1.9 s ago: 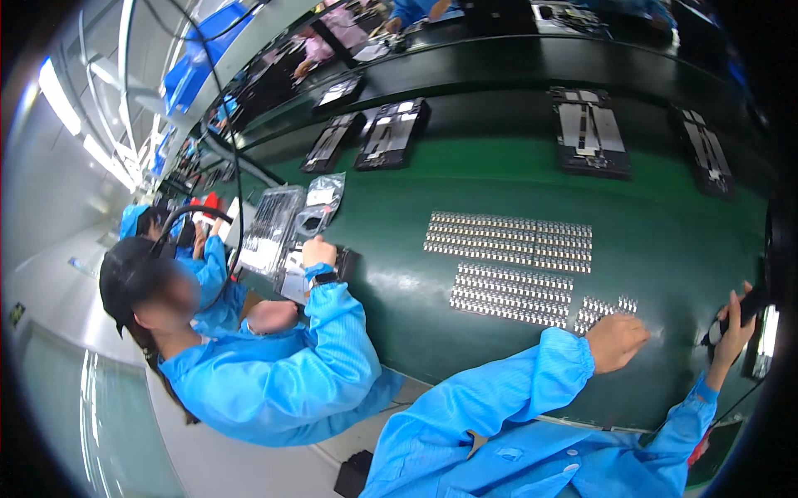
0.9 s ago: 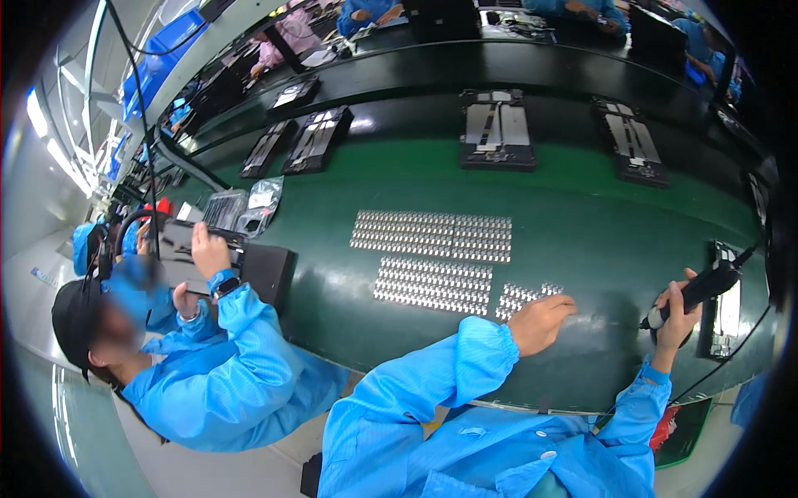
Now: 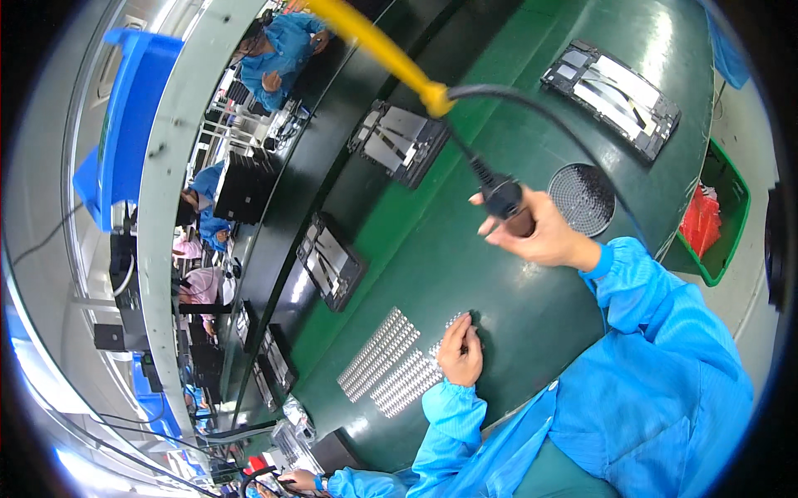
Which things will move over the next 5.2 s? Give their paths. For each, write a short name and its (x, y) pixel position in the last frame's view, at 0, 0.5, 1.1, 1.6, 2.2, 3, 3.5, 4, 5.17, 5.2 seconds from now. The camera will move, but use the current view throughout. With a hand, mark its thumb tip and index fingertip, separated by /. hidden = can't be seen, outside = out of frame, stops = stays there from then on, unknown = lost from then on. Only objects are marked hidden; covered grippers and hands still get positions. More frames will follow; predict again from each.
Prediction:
black electric screwdriver: (507, 205) (491, 227) (479, 235) (476, 225) (586, 101) (576, 113) (588, 118) (479, 188) (533, 112) (546, 106)
black tablet chassis with silver panels: (399, 141) (399, 141) (393, 153) (424, 186) (510, 269) (512, 261) stops
tiny circuit board strip: hidden hidden hidden hidden hidden hidden (470, 306) (471, 283) stops
left hand: (469, 329)/(468, 317) (452, 331)/(435, 313) (400, 209)/(385, 178) (427, 246)/(413, 223) (558, 351)/(540, 324) (557, 331)/(547, 317) (475, 317)/(468, 311) (466, 285)/(466, 283) (468, 282)/(453, 276) (467, 282)/(452, 276)
right hand: (493, 241)/(485, 198) (484, 267)/(478, 220) (486, 258)/(477, 225) (490, 254)/(489, 218) (542, 154)/(548, 126) (535, 162)/(537, 134) (545, 158)/(546, 125) (446, 261)/(434, 224) (497, 174)/(496, 142) (508, 165)/(509, 135)

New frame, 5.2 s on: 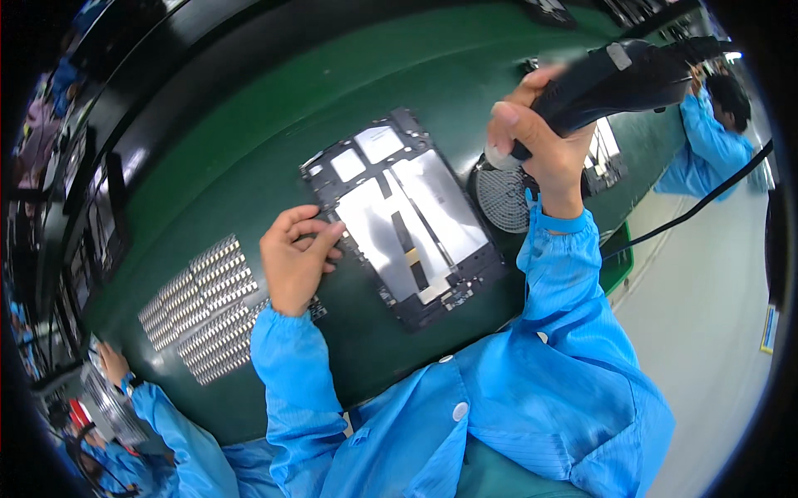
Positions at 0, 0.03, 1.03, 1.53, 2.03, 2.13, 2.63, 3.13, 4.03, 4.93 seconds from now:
black electric screwdriver: (598, 90) (608, 95) (581, 112) (511, 114) (451, 122) (424, 127) (402, 153) (485, 135) (570, 114) (528, 106)
black tablet chassis with silver panels: (401, 218) (401, 218) (403, 220) (397, 223) (393, 231) (392, 234) (397, 235) (390, 231) (418, 215) (397, 224)
left hand: (338, 226)/(318, 211) (338, 226)/(315, 210) (335, 235)/(293, 167) (352, 230)/(307, 164) (350, 225)/(309, 163) (350, 223)/(307, 163) (349, 219)/(309, 163) (350, 225)/(307, 163) (333, 236)/(292, 169) (347, 225)/(307, 165)
right hand: (494, 112)/(517, 79) (510, 111)/(533, 84) (492, 130)/(514, 110) (378, 181)/(391, 131) (326, 208)/(336, 153) (310, 220)/(319, 162) (306, 229)/(307, 190) (346, 200)/(357, 129) (490, 133)/(513, 111) (398, 163)/(417, 123)

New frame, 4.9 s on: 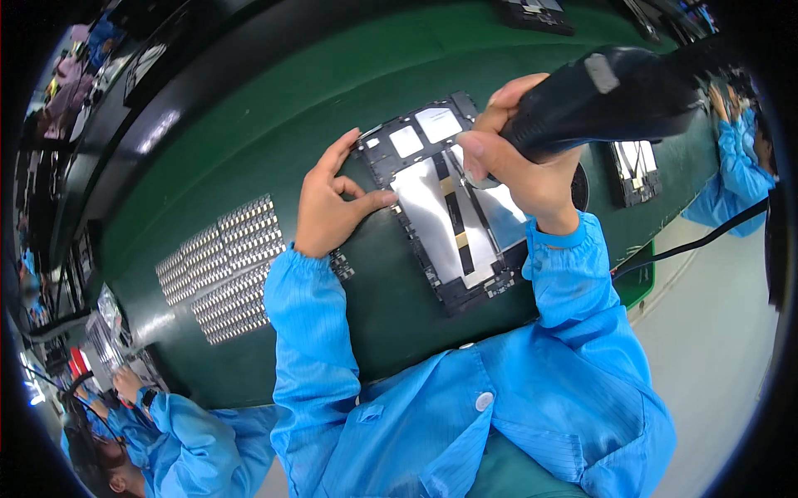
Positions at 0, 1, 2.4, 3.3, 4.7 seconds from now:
black electric screwdriver: (592, 103) (458, 88) (631, 148) (555, 152) (479, 142)
black tablet chassis with silver panels: (446, 202) (419, 224) (438, 169) (300, 29) (300, 29)
black tablet chassis with silver panels: (536, 14) (536, 14) (536, 14) (536, 14) outside
left hand: (392, 198)/(357, 135) (380, 180)/(361, 134) (464, 279)/(468, 251) (314, 258)/(295, 240) (384, 62)/(398, 24)
right hand: (464, 138)/(487, 101) (350, 165)/(362, 119) (540, 138)/(572, 111) (474, 174)/(494, 141) (483, 180)/(492, 144)

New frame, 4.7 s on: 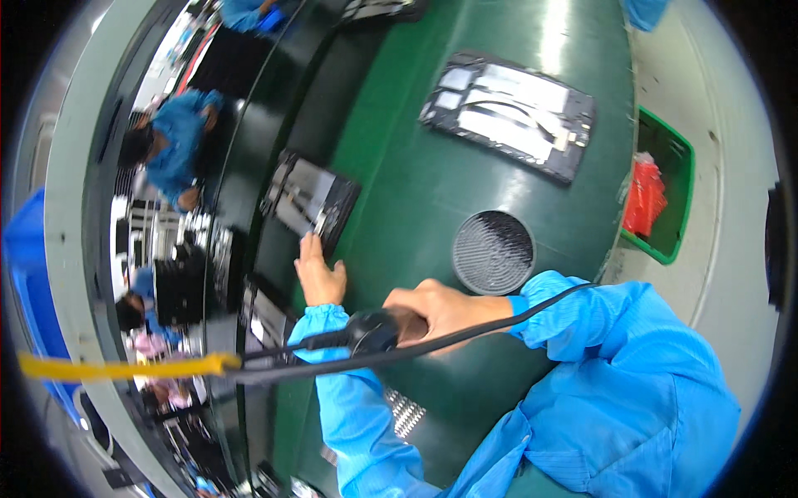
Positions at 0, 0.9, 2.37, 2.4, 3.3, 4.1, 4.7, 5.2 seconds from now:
black electric screwdriver: (380, 331) (448, 165) (455, 169) (458, 168) (464, 171) (377, 336) (327, 353) (332, 363)
black tablet chassis with silver panels: (309, 199) (401, 317) (438, 332) (439, 331) stops
tiny circuit board strip: hidden hidden hidden hidden (411, 391) (404, 350) stops
left hand: (335, 263)/(316, 235) (441, 387)/(423, 362) (448, 387)/(446, 382) (448, 387)/(446, 381) (406, 396)/(401, 396) (401, 354)/(399, 353) stops
right hand: (403, 346)/(391, 321) (416, 271)/(407, 207) (424, 242)/(423, 213) (426, 240)/(422, 211) (427, 239)/(426, 209) (374, 368)/(354, 338) (345, 388)/(324, 370) (355, 392)/(335, 380)

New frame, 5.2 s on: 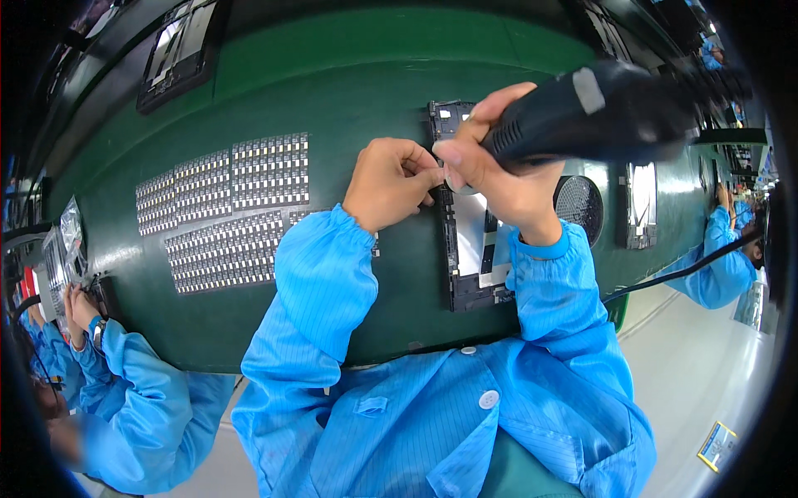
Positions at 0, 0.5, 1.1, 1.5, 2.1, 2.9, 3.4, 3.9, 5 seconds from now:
black electric screwdriver: (580, 118) (600, 119) (605, 129) (606, 116) (580, 91) (641, 136) (666, 192) (616, 186) (618, 188)
black tablet chassis with silver panels: (480, 212) (480, 212) (480, 212) (478, 208) (480, 208) (482, 204) (484, 193) outside outside
tiny circuit board strip: (443, 177) (440, 175) (446, 192) (445, 196) (445, 194) (445, 191) hidden hidden hidden
left hand: (440, 173)/(434, 176) (432, 188)/(436, 170) (440, 197)/(438, 186) (443, 208)/(426, 185) (444, 210)/(421, 185) (445, 205)/(421, 183) (478, 304)/(491, 288) (343, 46)/(346, 25) (349, 209)/(345, 197)
right hand: (442, 148)/(479, 111) (470, 134)/(499, 100) (466, 144)/(499, 105) (467, 129)/(499, 91) (445, 118)/(482, 80) (529, 111)/(568, 83) (684, 225)/(640, 138) (620, 213)/(573, 147) (610, 211)/(572, 154)

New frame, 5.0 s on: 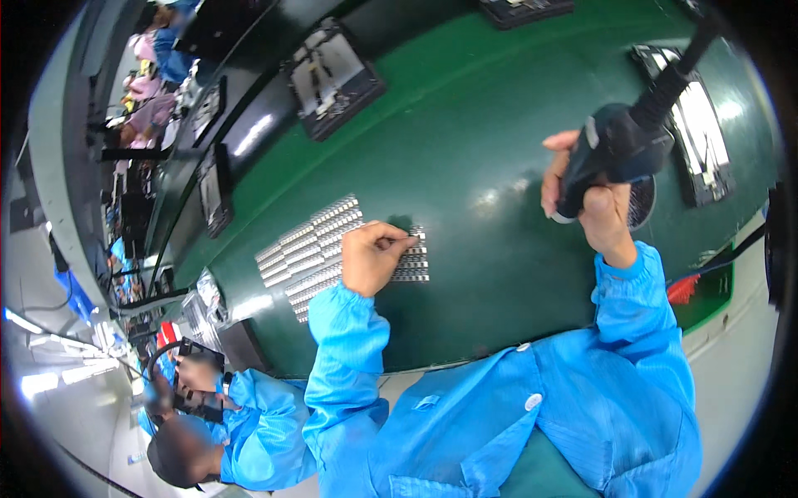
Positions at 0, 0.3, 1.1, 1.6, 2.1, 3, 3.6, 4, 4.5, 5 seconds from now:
black electric screwdriver: (607, 156) (599, 155) (532, 180) (533, 161) (704, 100) (689, 106) (674, 103) (699, 138) (655, 164) (494, 115)
black tablet chassis with silver panels: (526, 10) (526, 10) outside (511, 17) (509, 194) (514, 218) stops
tiny circuit board strip: (415, 237) (391, 211) hidden hidden hidden hidden hidden (457, 239) (465, 205) (466, 200)
left hand: (407, 243)/(400, 235) (391, 215)/(379, 212) (493, 48)/(472, 5) (471, 83)/(480, 41) (497, 302)/(508, 267) (441, 104)/(437, 95) (396, 183)/(392, 171) (448, 238)/(447, 230) (459, 207)/(452, 200) (461, 198)/(455, 195)
right hand: (590, 194)/(548, 138) (573, 200)/(549, 163) (536, 220)/(533, 165) (542, 198)/(534, 158) (694, 133)/(662, 122) (684, 131)/(647, 101) (675, 133)/(625, 94) (723, 175)/(650, 93) (698, 226)/(566, 114) (407, 196)/(409, 144)

